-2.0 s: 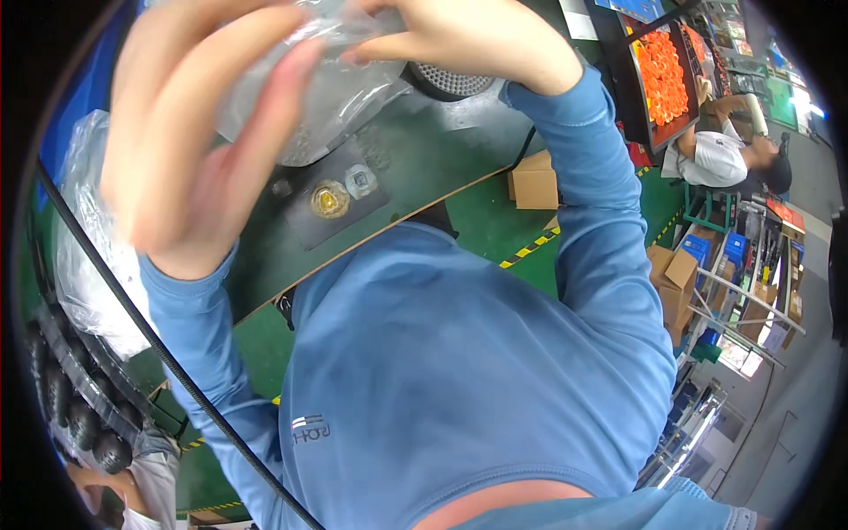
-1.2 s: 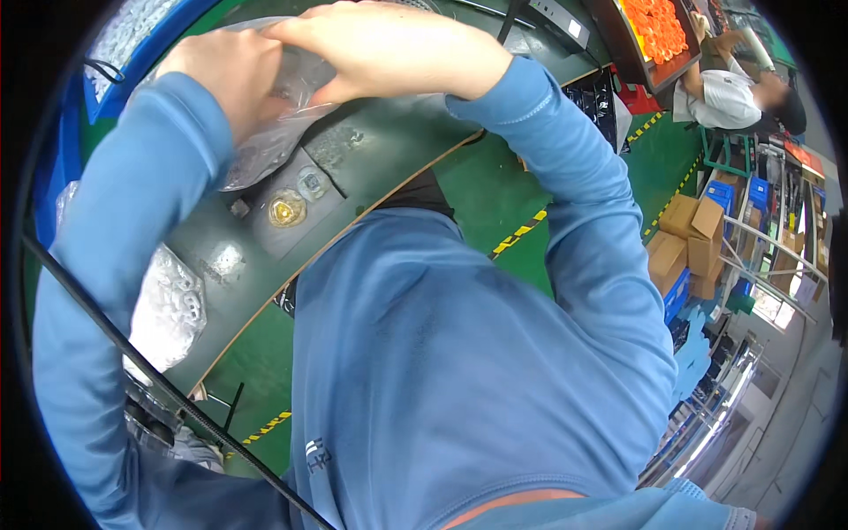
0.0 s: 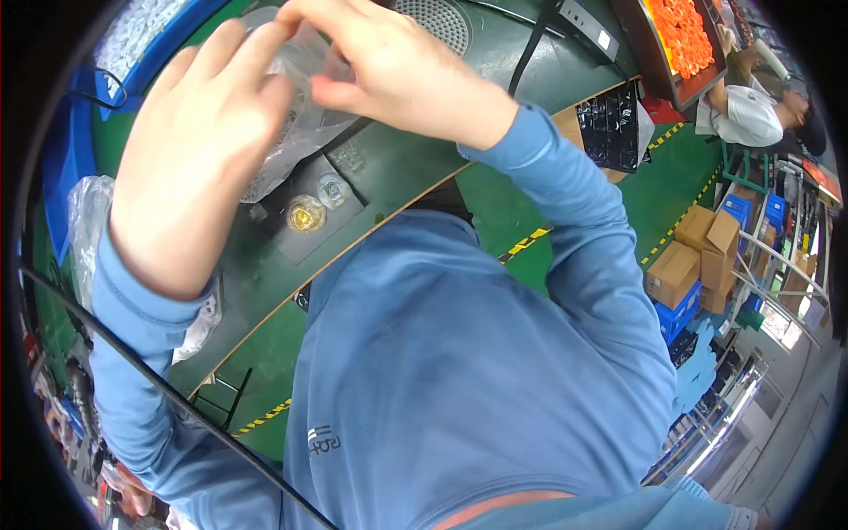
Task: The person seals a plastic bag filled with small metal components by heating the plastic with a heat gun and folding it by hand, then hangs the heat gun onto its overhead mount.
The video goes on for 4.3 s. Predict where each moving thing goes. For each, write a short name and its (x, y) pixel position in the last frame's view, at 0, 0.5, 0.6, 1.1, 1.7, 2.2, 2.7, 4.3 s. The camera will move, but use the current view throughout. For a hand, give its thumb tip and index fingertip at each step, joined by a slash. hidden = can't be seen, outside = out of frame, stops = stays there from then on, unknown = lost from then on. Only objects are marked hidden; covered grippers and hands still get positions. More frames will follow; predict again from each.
clear plastic bag of small metal parts: (294, 113) (291, 112) (293, 111) (290, 112) (277, 116) (275, 116) (264, 126) (251, 82)
metal tweezers: (510, 16) (510, 16) (510, 16) (510, 16) (455, 59) (327, 87) hidden hidden
left hand: (251, 114)/(257, 93) (263, 110)/(280, 74) (259, 110)/(274, 78) (256, 119)/(263, 93) (241, 128)/(255, 96) (235, 131)/(251, 97) (226, 130)/(251, 86) (338, 98)/(328, 71)
right hand: (316, 97)/(273, 31) (294, 84)/(292, 46) (299, 77)/(296, 42) (492, 15)/outside (467, 77)/(470, 77) (376, 76)/(399, 80) (334, 113)/(333, 93) (341, 56)/(310, 16)

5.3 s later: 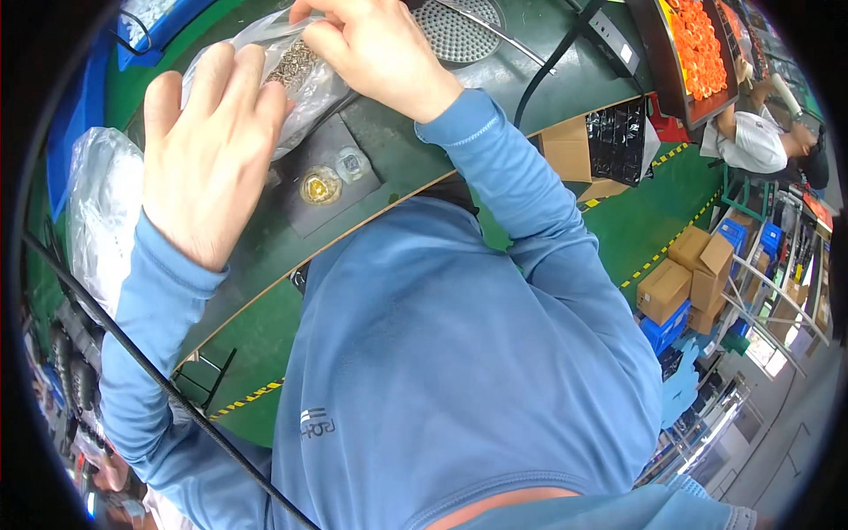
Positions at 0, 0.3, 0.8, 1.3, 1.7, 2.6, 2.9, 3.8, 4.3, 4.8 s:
clear plastic bag of small metal parts: (289, 79) (294, 83) (276, 89) (291, 90) (270, 106) (262, 108) (256, 101) (265, 80) (307, 46) (329, 1)
left hand: (260, 117)/(254, 101) (272, 122)/(268, 111) (267, 133)/(249, 140) (265, 90)/(261, 57) (254, 68)/(226, 44) (219, 64)/(207, 65) (168, 111)/(168, 134) (169, 114)/(192, 134) (334, 145)/(234, 35) (358, 89)/(306, 3)
right hand: (313, 17)/(307, 6) (315, 49)/(315, 25) (322, 22)/(330, 17) (324, 31)/(324, 11) (285, 45)/(283, 35) (282, 28)/(294, 22) (281, 78)/(284, 53) (208, 8)/(224, 23) outside unknown

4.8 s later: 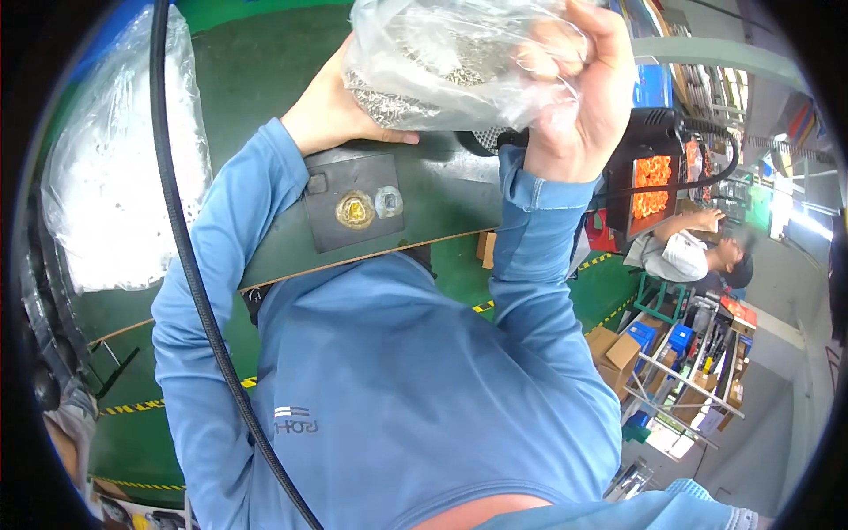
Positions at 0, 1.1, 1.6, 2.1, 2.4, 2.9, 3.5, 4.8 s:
clear plastic bag of small metal parts: (457, 64) (403, 77) (389, 78) (389, 73) (422, 88) (398, 86) stops
metal tweezers: hidden hidden hidden hidden hidden hidden (535, 136) (529, 81)
left hand: (409, 139)/(407, 43) (324, 114)/(337, 64) (346, 42)/(301, 61) (354, 35)/(310, 63) (450, 26)/(476, 18) (429, 30)/(445, 32) (431, 26)/(425, 31) (437, 38)/(432, 30)
right hand: (589, 9)/(600, 42) (499, 5)/(521, 42) (469, 3)/(477, 16) (415, 25)/(419, 25) (458, 17)/(445, 20) (523, 85)/(527, 70) (514, 151)/(526, 136) (489, 50)/(501, 65)

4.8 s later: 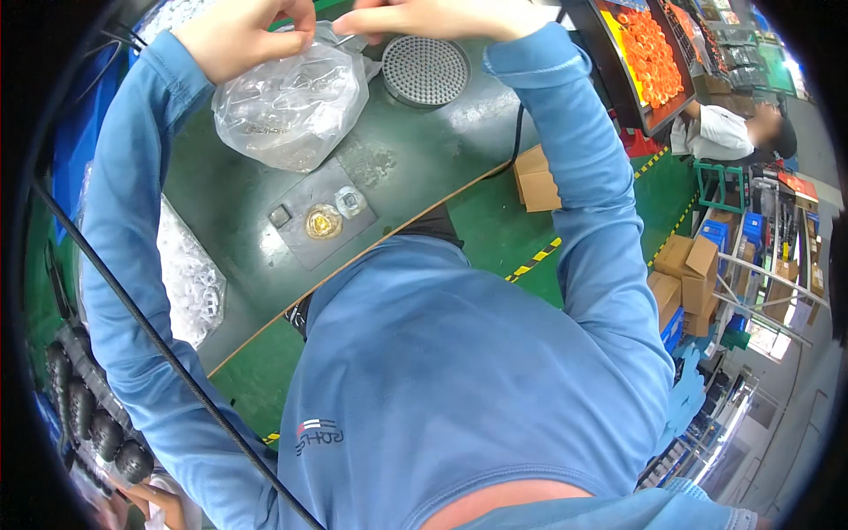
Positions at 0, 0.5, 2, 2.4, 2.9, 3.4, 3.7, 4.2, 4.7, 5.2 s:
clear plastic bag of small metal parts: (292, 101) (285, 100) (287, 100) (289, 97) (291, 97) (297, 93) (301, 88) (281, 97) (290, 94) (278, 112)
metal tweezers: (348, 38) (344, 30) (322, 33) (316, 22) (315, 22) (298, 40) (327, 15) (277, 44) (307, 19) (257, 99)
left hand: (298, 47)/(294, 42) (293, 40)/(289, 44) (281, 40)/(300, 26) (277, 49)/(274, 47) (282, 31)/(286, 28) (280, 28)/(302, 17) (278, 25)/(299, 16) (274, 20)/(269, 28) (269, 18)/(278, 21) (224, 32)/(241, 11)
right hand: (340, 27)/(376, 26) (343, 12)/(387, 13) (331, 6)/outside (321, 3)/outside outside (314, 26)/(328, 17) (350, 23)/(352, 2) (304, 26)/outside (352, 13)/outside (280, 74)/(269, 58)

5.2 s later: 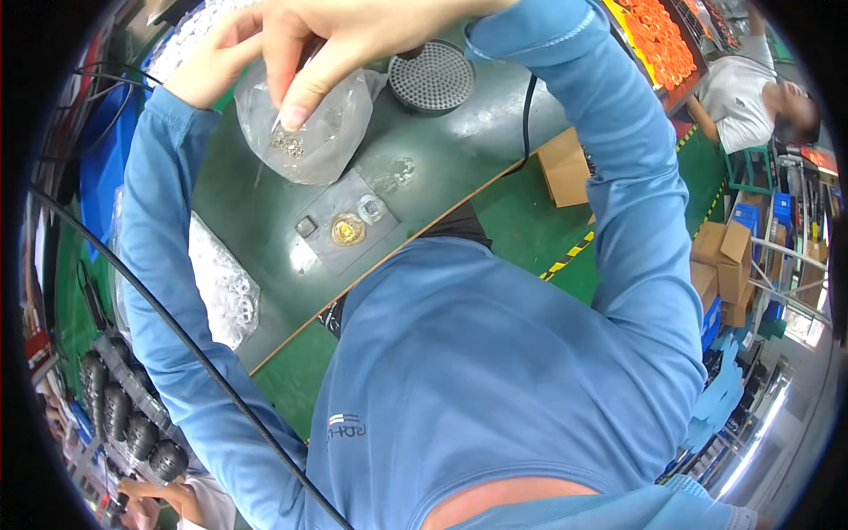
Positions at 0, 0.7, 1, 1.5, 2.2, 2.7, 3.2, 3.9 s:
clear plastic bag of small metal parts: (307, 122) (322, 104) (313, 106) (309, 112) (308, 115) (302, 122) stops
metal tweezers: (282, 114) (393, 22) (353, 41) stops
left hand: (247, 49)/(261, 29) (296, 101)/(281, 62) (253, 81)/(251, 73) (216, 93)/(216, 84) (303, 163)/(297, 136) (258, 158)/(230, 184) (257, 149)/(256, 177) (238, 147)/(249, 152)
right hand: (300, 92)/(290, 76) (407, 27)/(399, 14) (347, 41)/(343, 14) (400, 111)/(390, 99) (371, 131)/(354, 104) (345, 95)/(326, 52) (327, 111)/(311, 103) (310, 120)/(267, 92)

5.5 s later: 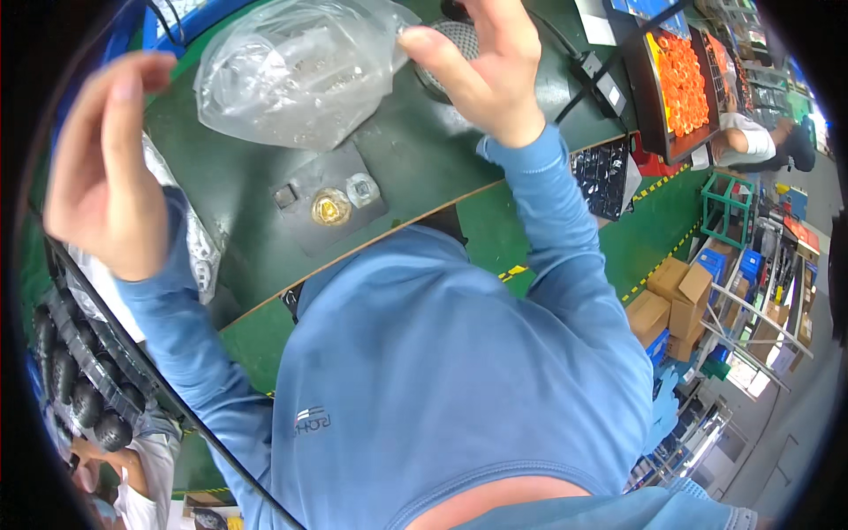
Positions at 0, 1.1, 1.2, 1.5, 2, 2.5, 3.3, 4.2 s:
clear plastic bag of small metal parts: (305, 73) (233, 117) (233, 114) (234, 108) (248, 98) (252, 103) (250, 102) (249, 114)
left hand: (128, 78)/(148, 51) (239, 159)/(180, 116) (239, 158)/(180, 114) (246, 164)/(186, 118) (277, 137)/(210, 74) (278, 137)/(210, 78) (250, 137)/(199, 89) (248, 143)/(195, 102)
right hand: (385, 42)/outside (324, 126)/(279, 47) (333, 104)/(292, 37) (363, 17)/outside (388, 17)/(391, 2) (378, 43)/(375, 31) (525, 86)/(560, 16) unknown

